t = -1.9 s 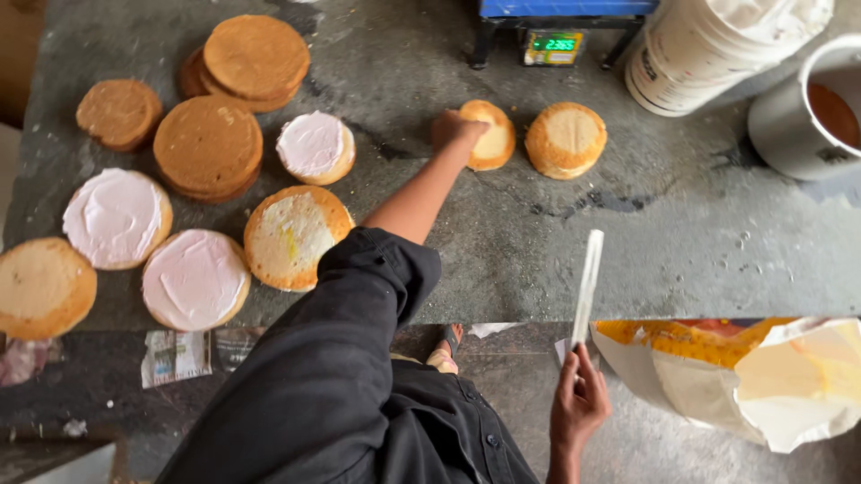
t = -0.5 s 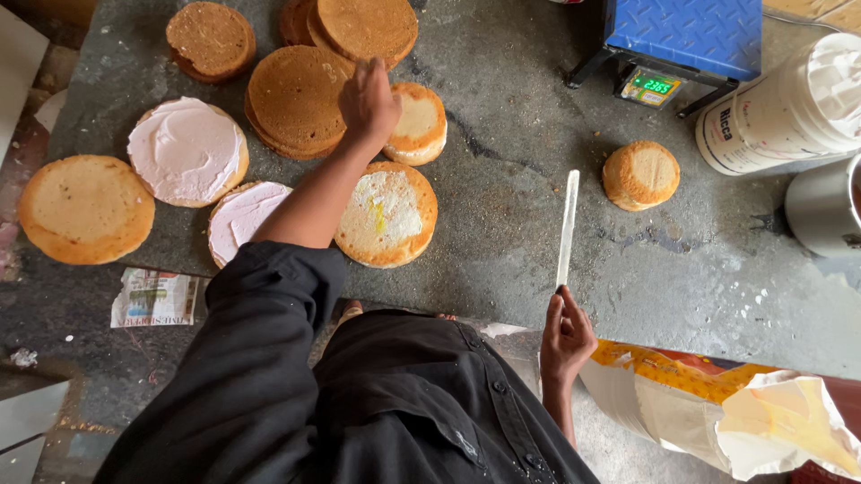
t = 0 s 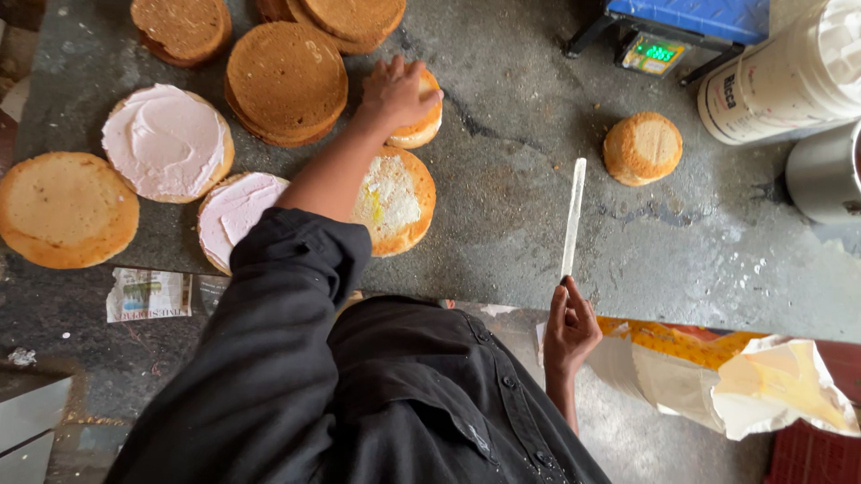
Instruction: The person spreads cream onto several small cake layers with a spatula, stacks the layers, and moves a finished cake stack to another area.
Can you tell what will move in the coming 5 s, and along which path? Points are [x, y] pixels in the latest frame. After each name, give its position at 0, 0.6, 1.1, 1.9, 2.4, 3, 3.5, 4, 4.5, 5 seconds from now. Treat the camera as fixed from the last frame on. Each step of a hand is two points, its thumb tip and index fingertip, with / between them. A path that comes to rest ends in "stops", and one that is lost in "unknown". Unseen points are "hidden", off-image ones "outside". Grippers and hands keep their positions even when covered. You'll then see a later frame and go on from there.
metal spatula with green handle: [570, 238] [551, 227] [534, 213] [388, 182] [303, 180] [313, 186] [326, 216] [327, 221] [349, 256] [327, 254]
cake layer with swirled pink cream: [167, 142] [167, 142] [167, 142] [167, 142] [167, 142] [167, 142] [171, 152] [169, 142] [136, 133] [182, 131]
left hand: [441, 96]/[419, 60] [418, 118]/[412, 95] [437, 154]/[415, 134] [167, 261]/[166, 260] [122, 256]/[136, 243] [127, 198]/[157, 192] [158, 176]/[171, 174] [111, 156]/[138, 127] [58, 127]/[103, 95] [124, 154]/[155, 128]
right hand: [560, 291]/[570, 278] [548, 282]/[556, 267] [538, 267]/[545, 251] [424, 235]/[425, 216] [352, 225]/[349, 208] [350, 235]/[349, 216] [359, 261]/[352, 240] [361, 266]/[357, 244] [379, 304]/[379, 284] [349, 307]/[352, 288]

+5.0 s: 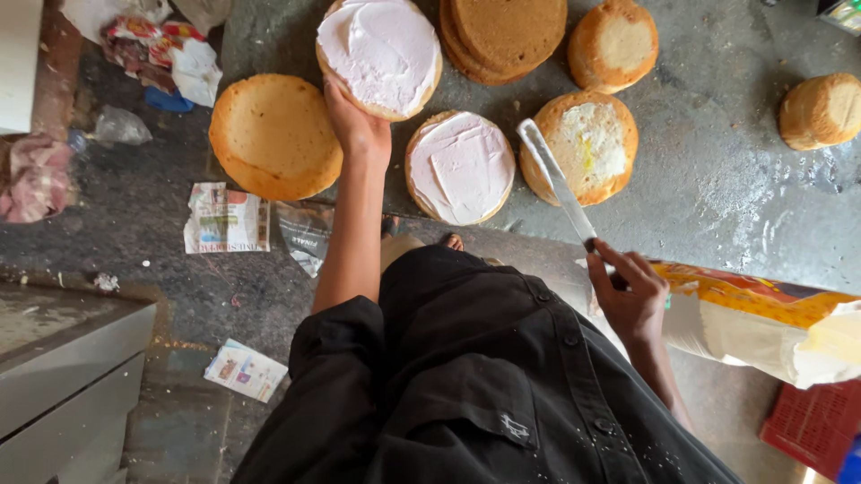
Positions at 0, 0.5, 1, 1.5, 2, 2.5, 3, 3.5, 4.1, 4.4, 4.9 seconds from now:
metal spatula with green handle: [568, 202] [533, 179] [541, 187] [529, 170] [553, 157] [577, 151] [612, 158] [604, 149] [590, 145] stops
cake layer with swirled pink cream: [379, 56] [373, 58] [374, 54] [382, 60] [395, 69] stops
cake layer with smooth pink cream: [460, 167] [460, 167] [460, 167] [460, 167] [460, 167] [468, 164] [466, 156] [470, 157] [468, 144] [430, 87] [390, 48]
left hand: [318, 79]/[339, 51] [324, 84]/[349, 69] [326, 79]/[342, 67] [341, 85]/[349, 87] [429, 161]/[400, 149] [443, 143]/[425, 159] [409, 142]/[417, 133] [404, 150]/[443, 125] [395, 126]/[452, 107] [342, 48]/[409, 33] [282, 6]/outside
right hand: [594, 255]/[600, 237] [561, 231]/[567, 214] [566, 240]/[572, 222] [565, 220]/[568, 198] [583, 208]/[588, 188] [610, 201]/[616, 187] [646, 209]/[651, 193] [642, 200]/[650, 183] [630, 195]/[635, 179] [631, 198]/[636, 182] [625, 202]/[630, 185]

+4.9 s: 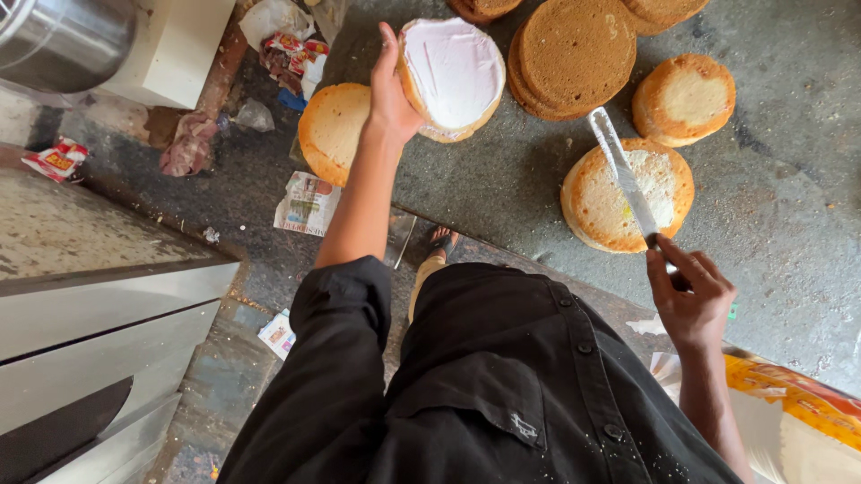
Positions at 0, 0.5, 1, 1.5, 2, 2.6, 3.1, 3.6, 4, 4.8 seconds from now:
metal spatula with green handle: [632, 194] [630, 187] [640, 191] [622, 189] [563, 162] [513, 146] [543, 152] [684, 145] [765, 217] [734, 244]
large golden cake layer: [342, 130] [342, 130] [342, 130] [342, 130] [349, 136] [334, 109] [338, 106] [339, 108] [474, 137] [490, 155]
left hand: [373, 31]/[435, 22] [427, 55]/[378, 47] [414, 44]/[366, 54] [333, 146]/[286, 145] [318, 152]/[322, 148] [296, 113]/[327, 85] [271, 117]/[324, 84] [235, 143]/[306, 86] [355, 124]/[430, 89] [415, 128]/[480, 118]
right hand: [654, 253]/[663, 236] [653, 243]/[661, 225] [657, 243]/[664, 226] [644, 244]/[652, 225] [603, 216]/[609, 199] [558, 203]/[565, 183] [584, 217]/[591, 199] [682, 216]/[689, 201] [748, 230]/[749, 222] [557, 132]/[498, 133]

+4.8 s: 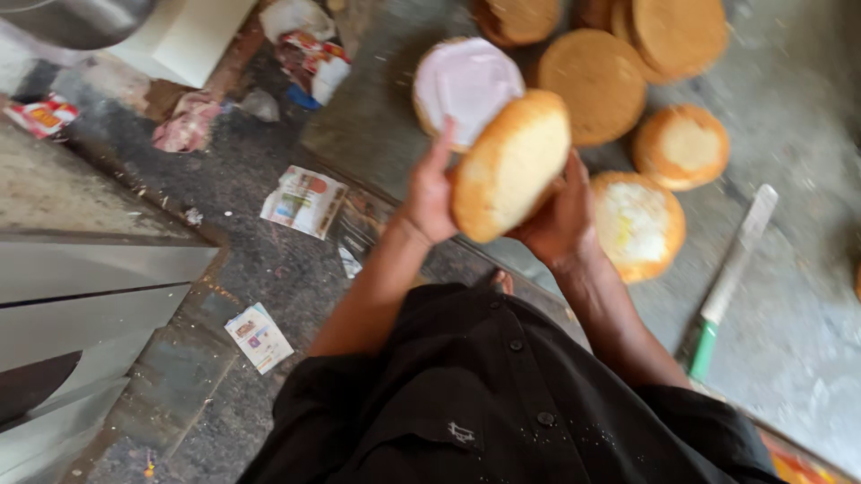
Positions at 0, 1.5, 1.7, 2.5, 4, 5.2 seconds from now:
large golden cake layer: [511, 165] outside outside outside outside outside
left hand: [442, 130]/[504, 131] outside outside outside outside outside

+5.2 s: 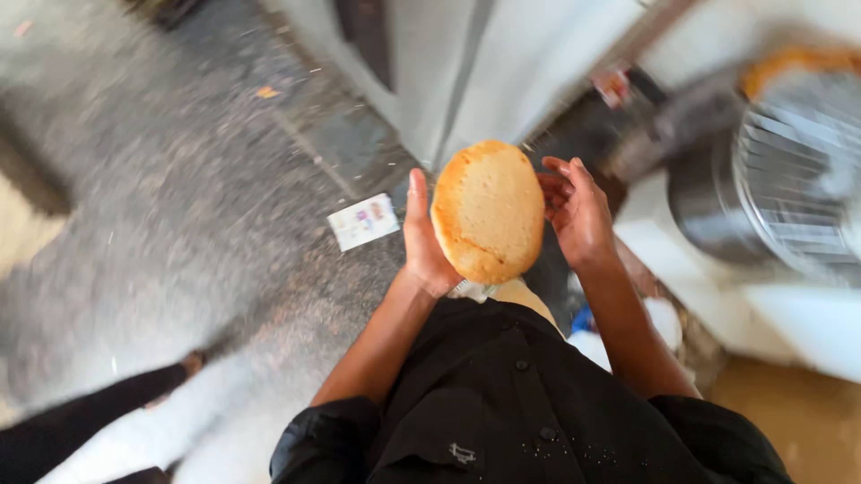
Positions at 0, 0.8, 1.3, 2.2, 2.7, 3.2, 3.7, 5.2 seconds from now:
large golden cake layer: [488, 211] [52, 75] outside outside outside outside outside outside
left hand: [412, 175]/[495, 175] outside/[24, 50] outside outside outside outside outside outside
right hand: [582, 163]/[549, 164] [157, 5]/[154, 31] outside outside outside unknown

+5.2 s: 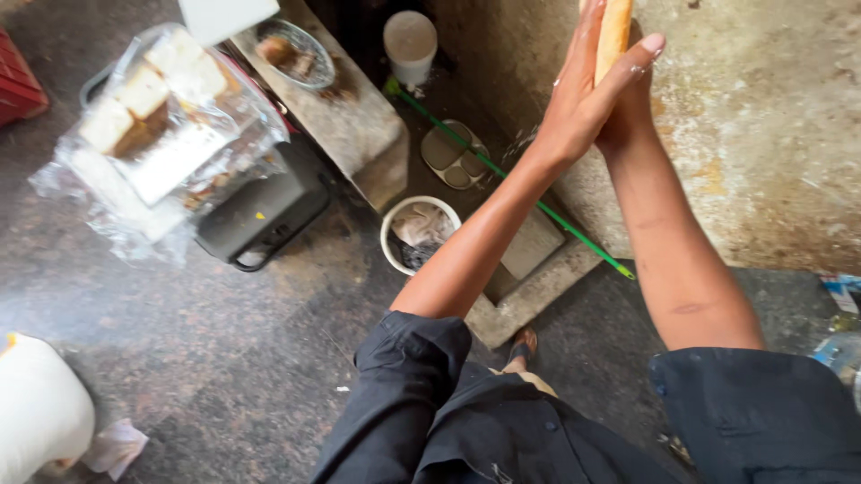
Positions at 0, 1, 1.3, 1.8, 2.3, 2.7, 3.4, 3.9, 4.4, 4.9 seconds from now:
large golden cake layer: [615, 30] [494, 15] outside outside outside outside outside outside outside outside
left hand: [637, 52]/outside outside outside outside outside outside outside outside outside outside
right hand: [588, 26]/[579, 25] outside outside outside outside outside outside outside outside outside

